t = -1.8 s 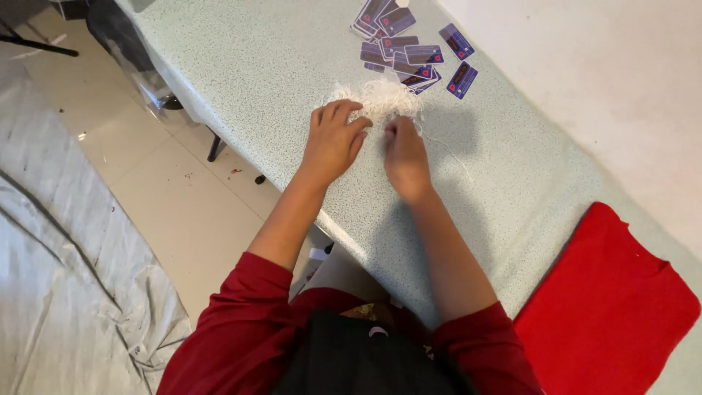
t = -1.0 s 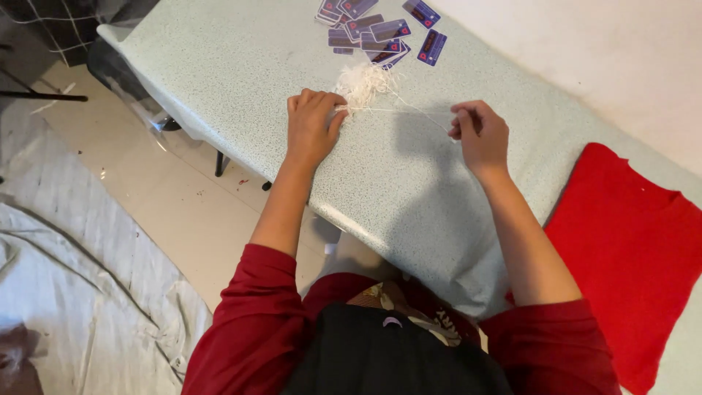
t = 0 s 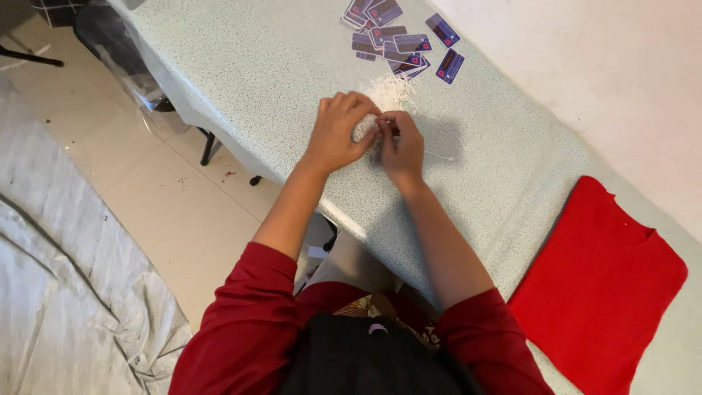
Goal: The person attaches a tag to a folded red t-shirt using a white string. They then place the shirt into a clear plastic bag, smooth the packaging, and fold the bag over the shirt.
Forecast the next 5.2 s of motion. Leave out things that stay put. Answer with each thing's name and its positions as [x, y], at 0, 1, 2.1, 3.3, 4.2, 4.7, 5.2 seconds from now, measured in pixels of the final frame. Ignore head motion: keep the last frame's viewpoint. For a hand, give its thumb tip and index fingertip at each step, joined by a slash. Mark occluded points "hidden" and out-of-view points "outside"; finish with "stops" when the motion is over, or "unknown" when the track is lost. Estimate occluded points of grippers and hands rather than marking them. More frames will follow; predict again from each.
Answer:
white tag string: hidden [453, 133] hidden hidden hidden [528, 185] [528, 188]
left hand: [378, 132]/[379, 115] [358, 113]/[365, 105] [459, 81]/[446, 72] [423, 71]/[413, 59] [420, 74]/[413, 54] [428, 53]/[426, 55] [423, 78]/[415, 46]
right hand: [382, 119]/[379, 121] [481, 144]/[479, 152] [508, 189]/[506, 192] [509, 188]/[509, 188] [509, 188]/[508, 188] [525, 184]/[520, 188] [522, 185]/[521, 191]

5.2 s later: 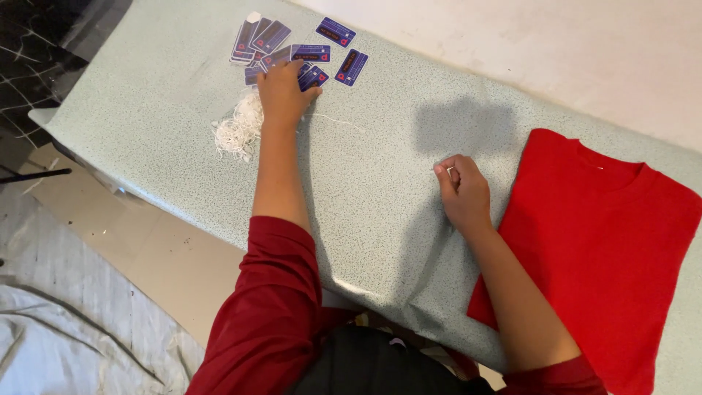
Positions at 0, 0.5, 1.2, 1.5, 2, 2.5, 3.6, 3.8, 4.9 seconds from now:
purple hang tags: hidden hidden [305, 66] [312, 64] [417, 102] [451, 135] [465, 136] [470, 113] [526, 207]
white tag string: [446, 170] [448, 171] [447, 171] [445, 170] hidden hidden hidden hidden [571, 245]
left hand: [322, 89]/[302, 62] [319, 87]/[304, 54] [316, 87]/[313, 56] [311, 85]/[318, 58] [415, 96]/[417, 94] [446, 124]/[447, 126] [459, 140]/[453, 142] [454, 122]/[455, 120] [520, 200]/[520, 190]
right hand: [439, 168]/[440, 175] [439, 169]/[439, 176] [437, 170]/[439, 176] [436, 169]/[437, 175] [463, 154]/[455, 149] [467, 148]/[458, 158] [478, 144]/[469, 145] [510, 150]/[493, 139] [567, 180]/[568, 177]

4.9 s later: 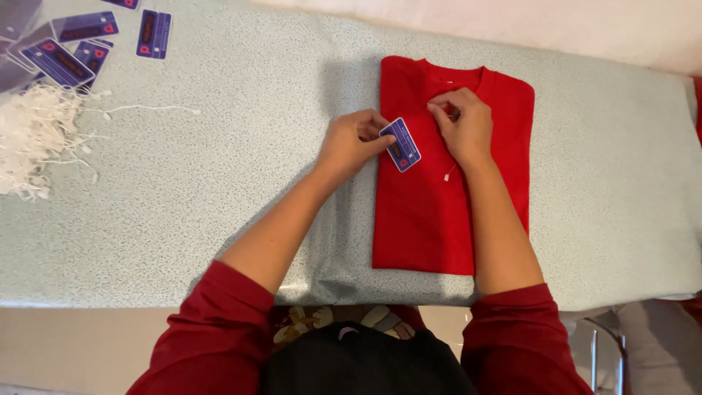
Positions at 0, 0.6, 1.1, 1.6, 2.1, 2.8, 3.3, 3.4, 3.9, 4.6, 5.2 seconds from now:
purple hang tags: [400, 145] [391, 115] [391, 120] [399, 119] [396, 126] [392, 135] [393, 139] [393, 140] [397, 140] [394, 146] [395, 151]
white tag string: [451, 167] [419, 132] [419, 136] [418, 139] [405, 125] stops
left hand: [392, 140]/[390, 130] [392, 120]/[396, 110] [391, 122]/[395, 114] [389, 124]/[396, 120] [390, 124]/[395, 125] [397, 123]/[395, 116] [398, 120]/[401, 119] [397, 120]/[402, 119] [399, 121]/[404, 121] [399, 118]/[399, 118] [403, 120]/[402, 124]
right hand: [430, 106]/[430, 102] [404, 118]/[406, 116] [405, 119]/[405, 118] [405, 120]/[404, 124] [404, 126]/[403, 128] [404, 121]/[407, 120] [402, 126]/[407, 127] [402, 125]/[406, 127] [411, 121]/[412, 125] [414, 115]/[417, 115] [405, 119]/[409, 120]

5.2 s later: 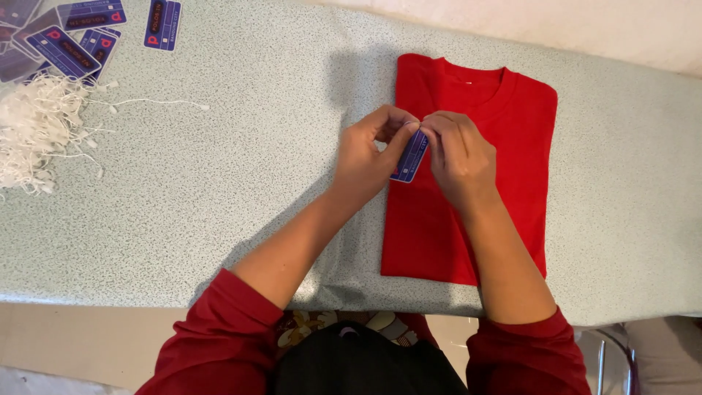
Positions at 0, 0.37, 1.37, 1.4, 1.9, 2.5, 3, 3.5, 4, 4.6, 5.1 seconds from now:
purple hang tags: [409, 155] [408, 159] [409, 155] [409, 155] [415, 154] [414, 150] [399, 153] [411, 174] [444, 138] stops
white tag string: [422, 124] [421, 126] [432, 155] [432, 155] [441, 163] [432, 127] [434, 136] [445, 140] [483, 97] [474, 101] [463, 103]
left hand: [420, 123]/[418, 126] [417, 125]/[419, 127] [420, 124]/[420, 128] [420, 124]/[420, 128] [421, 125]/[423, 125] [422, 124]/[420, 121] [400, 128]/[400, 112] [414, 152]/[419, 144] [453, 108]/[450, 102] [455, 104]/[449, 107] [454, 111]/[450, 103]
right hand: [422, 122]/[425, 123] [421, 123]/[424, 124] [424, 127]/[427, 119] [424, 127]/[427, 119] [445, 114]/[433, 106] [426, 123]/[419, 125] [459, 137]/[456, 139] [469, 137]/[468, 128] [507, 79]/[510, 78] [492, 98]/[490, 98] [474, 87]/[481, 113]

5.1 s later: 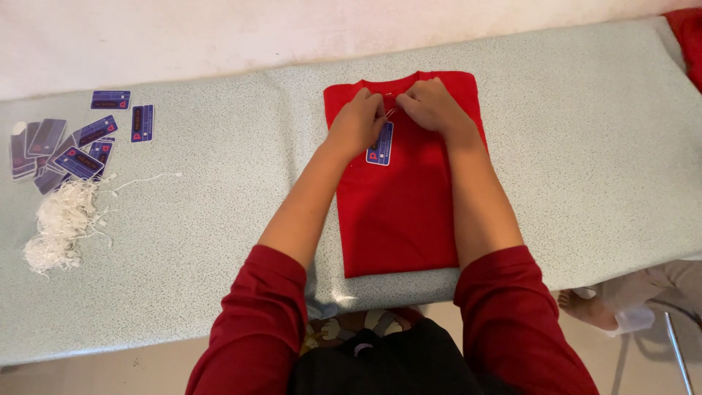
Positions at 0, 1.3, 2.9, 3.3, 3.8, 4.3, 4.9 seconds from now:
clear plastic bag: hidden hidden hidden [125, 250] [332, 293] [313, 244] [322, 254]
left hand: [385, 122]/[378, 117] [389, 209]/[364, 165] unknown
right hand: [399, 97]/[413, 116] [384, 100]/[413, 116] [411, 266]/[424, 241] [411, 263]/[425, 238] [415, 261]/[429, 236] [392, 260]/[424, 218] [414, 274]/[405, 256]

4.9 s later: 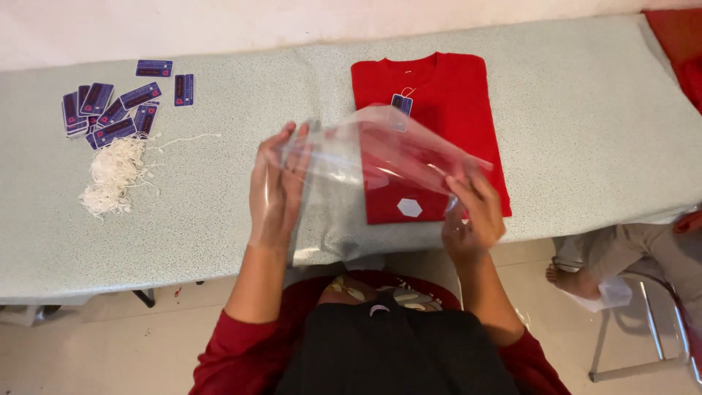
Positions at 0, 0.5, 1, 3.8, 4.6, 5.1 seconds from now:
folded red t-shirt: [429, 137] [429, 137] [429, 137] [429, 137] [476, 132] [481, 129]
purple hang tags: [400, 111] [400, 111] [400, 111] [400, 111] [443, 123] [446, 124]
white tag string: [408, 91] [408, 91] [408, 91] [408, 91] [433, 100] hidden
clear plastic bag: [378, 176] [350, 167] [334, 178] hidden [346, 136] [327, 137]
left hand: [264, 152]/[289, 135] [287, 92]/[295, 78] [239, 232]/[216, 213] unknown
right hand: [451, 196]/[444, 182] [358, 237]/[349, 225] [410, 202]/[408, 190] [430, 221]/[402, 254] [536, 180]/[528, 165] [389, 150]/[406, 104]

